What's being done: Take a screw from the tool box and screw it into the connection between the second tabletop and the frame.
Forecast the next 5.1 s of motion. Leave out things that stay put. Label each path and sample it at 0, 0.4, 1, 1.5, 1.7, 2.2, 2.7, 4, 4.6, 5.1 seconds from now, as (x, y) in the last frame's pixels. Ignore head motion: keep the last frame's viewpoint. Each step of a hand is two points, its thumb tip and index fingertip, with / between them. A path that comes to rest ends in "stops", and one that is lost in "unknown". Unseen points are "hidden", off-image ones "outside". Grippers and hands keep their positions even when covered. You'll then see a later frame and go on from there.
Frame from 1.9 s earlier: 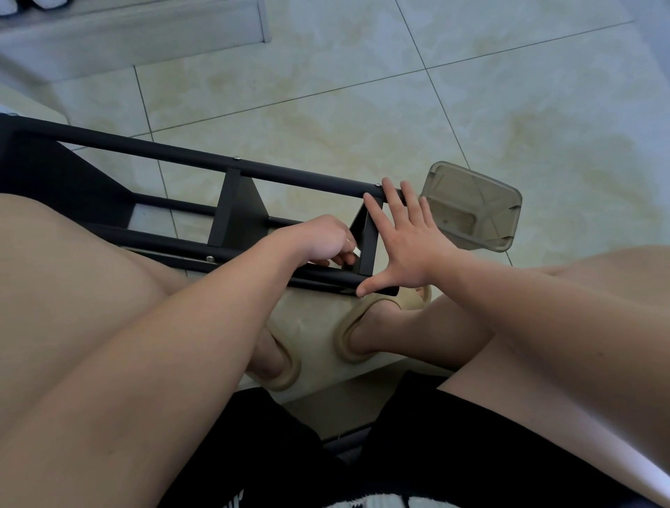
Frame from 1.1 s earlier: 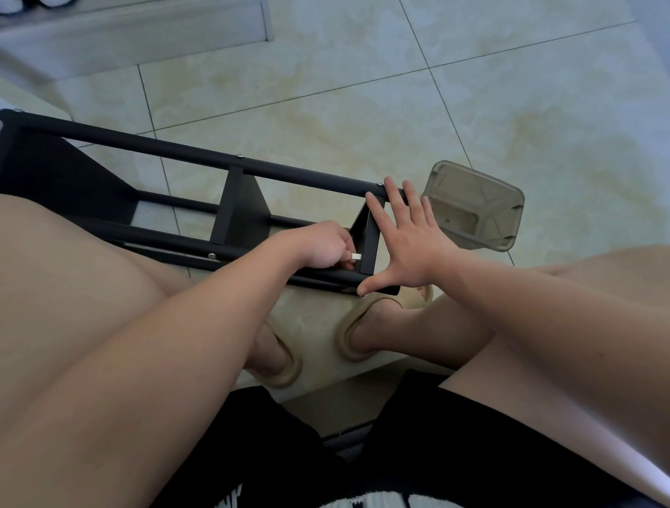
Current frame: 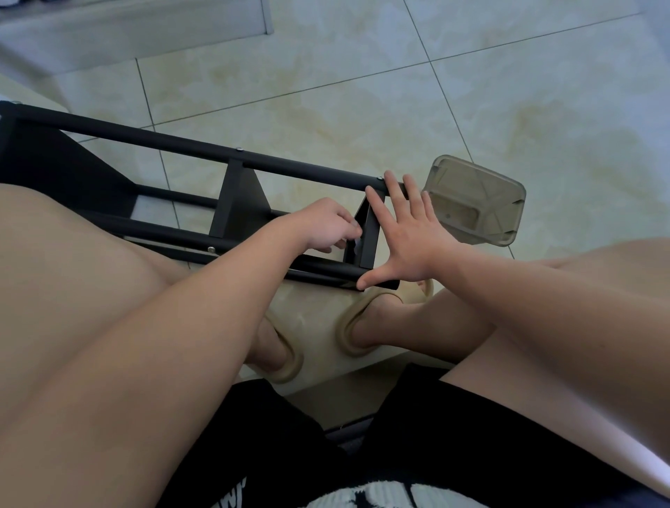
black three-tier shelf frame: (199, 199) (198, 198) (198, 198) (198, 198) (198, 198) (197, 198) (197, 199) (185, 206) (272, 196) (283, 200)
small silver wrench: (356, 237) (356, 227) (356, 229) (356, 238) (356, 240) (353, 244) (352, 250) (233, 203) (312, 189) (286, 213)
left hand: (358, 230)/(359, 235) (361, 225)/(360, 226) (360, 226)/(358, 227) (359, 228)/(358, 237) (359, 230)/(356, 239) (354, 235)/(352, 245) (347, 247)/(346, 252) (213, 205)/(210, 211) (302, 194)/(302, 206) (273, 214)/(272, 224)
right hand: (354, 284)/(371, 186) (353, 282)/(370, 186) (352, 282)/(370, 186) (351, 283)/(370, 186) (352, 282)/(370, 186) (351, 283)/(369, 187) (351, 283)/(370, 187) (325, 270)/(318, 250) (418, 219)/(409, 203) (356, 233)/(356, 220)

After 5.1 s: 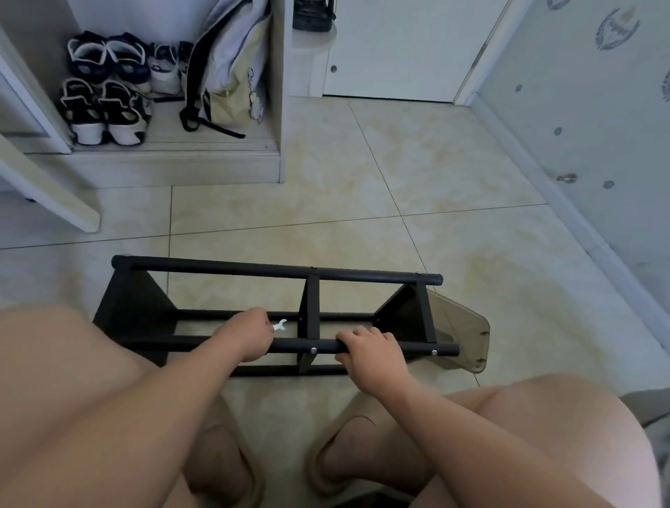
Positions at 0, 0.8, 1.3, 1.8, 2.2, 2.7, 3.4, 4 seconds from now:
small silver wrench: (277, 326) (285, 346) (296, 338) (306, 330) (308, 321) (307, 324) (307, 331) (306, 336)
left hand: (266, 326)/(264, 335) (277, 344)/(270, 344) (277, 351)/(276, 353) (304, 327)/(304, 327) (310, 318)/(309, 322) (310, 322)/(307, 327) (302, 324)/(304, 331) (299, 336)/(302, 341)
right hand: (336, 350)/(338, 338) (300, 360)/(313, 291) (309, 361)/(320, 290) stops

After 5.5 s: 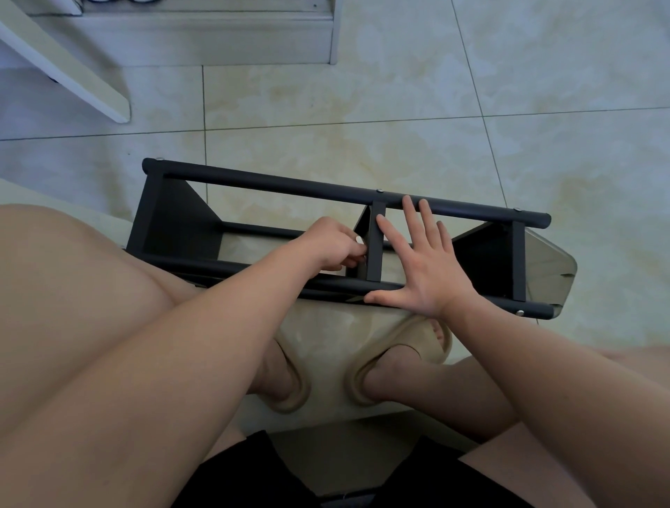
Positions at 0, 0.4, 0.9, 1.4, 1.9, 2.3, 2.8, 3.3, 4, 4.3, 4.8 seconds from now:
small silver wrench: (360, 242) (360, 246) (362, 252) (361, 256) (359, 260) (357, 264) (358, 270) (362, 256) (361, 248) (363, 248) (361, 257)
left hand: (365, 246)/(361, 244) (362, 245)/(360, 248) (361, 243)/(363, 250) (358, 244)/(359, 253) (352, 253)/(354, 261) (347, 262)/(351, 269) (349, 272)/(354, 273) (361, 251)/(363, 255) (360, 238)/(361, 243) (364, 241)/(364, 245) (356, 248)/(359, 255)

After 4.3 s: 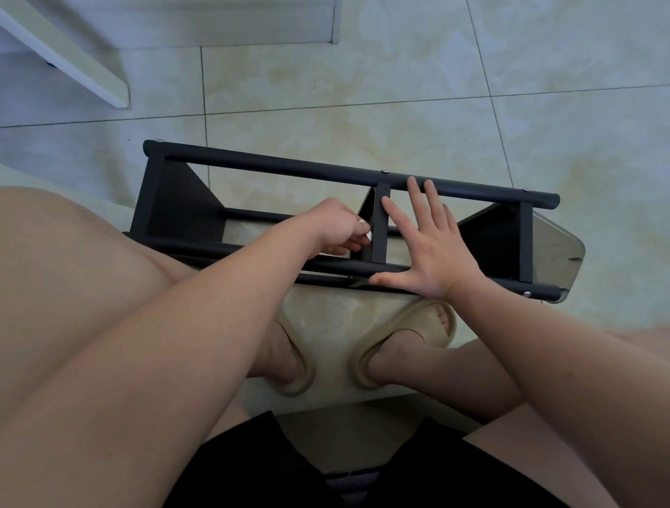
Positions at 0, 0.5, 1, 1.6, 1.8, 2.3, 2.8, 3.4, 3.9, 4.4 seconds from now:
black three-tier shelf frame: (344, 222) (343, 225) (343, 224) (344, 224) (344, 224) (343, 225) (339, 231) (302, 130) (327, 121) (331, 136)
small silver wrench: (366, 231) (364, 241) (363, 243) (362, 248) (362, 250) (362, 254) (332, 153) (295, 94) (325, 143) (323, 181)
left hand: (368, 224)/(368, 229) (360, 232)/(363, 239) (357, 235)/(360, 242) (352, 247)/(356, 252) (352, 252)/(357, 258) (349, 260)/(353, 265) (313, 153)/(310, 161) (276, 88)/(275, 95) (312, 138)/(309, 146) (310, 180)/(310, 185)
right hand: (367, 275)/(386, 196) (367, 277)/(386, 198) (366, 278)/(385, 199) (367, 278)/(386, 199) (367, 278)/(385, 199) (367, 283)/(384, 202) (404, 193)/(410, 183) (371, 134)/(375, 121) (381, 173)/(385, 163) (355, 197)/(366, 149)

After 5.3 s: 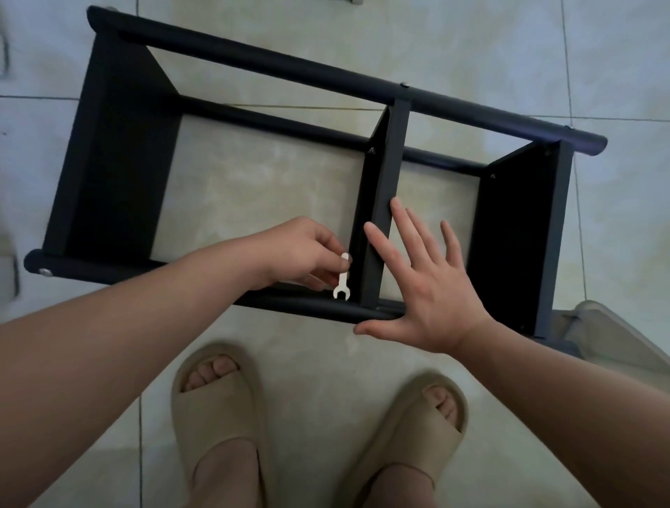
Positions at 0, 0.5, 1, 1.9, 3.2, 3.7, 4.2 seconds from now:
small silver wrench: (343, 277) (358, 262) (358, 263) (357, 263) (351, 289) (341, 280) (358, 261)
left hand: (347, 265)/(347, 265) (362, 258)/(359, 255) (358, 259)/(357, 258) (358, 258)/(358, 263) (345, 291)/(343, 299) (339, 280)/(343, 277) (360, 253)/(360, 257)

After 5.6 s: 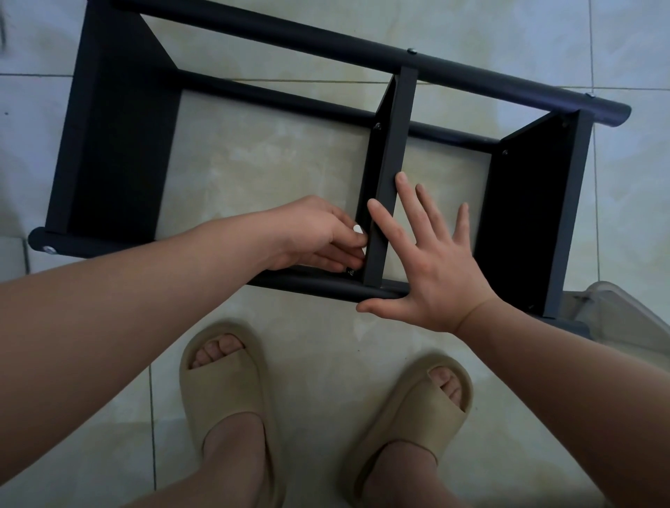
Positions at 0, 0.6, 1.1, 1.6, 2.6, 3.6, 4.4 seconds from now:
small silver wrench: (361, 239) (359, 242) (356, 247) (355, 258) (358, 258) (362, 231) (359, 241)
left hand: (367, 241)/(363, 241) (363, 240)/(362, 245) (354, 243)/(357, 251) (348, 258)/(351, 263) (359, 252)/(364, 252) (366, 233)/(368, 236) (363, 243)/(362, 246)

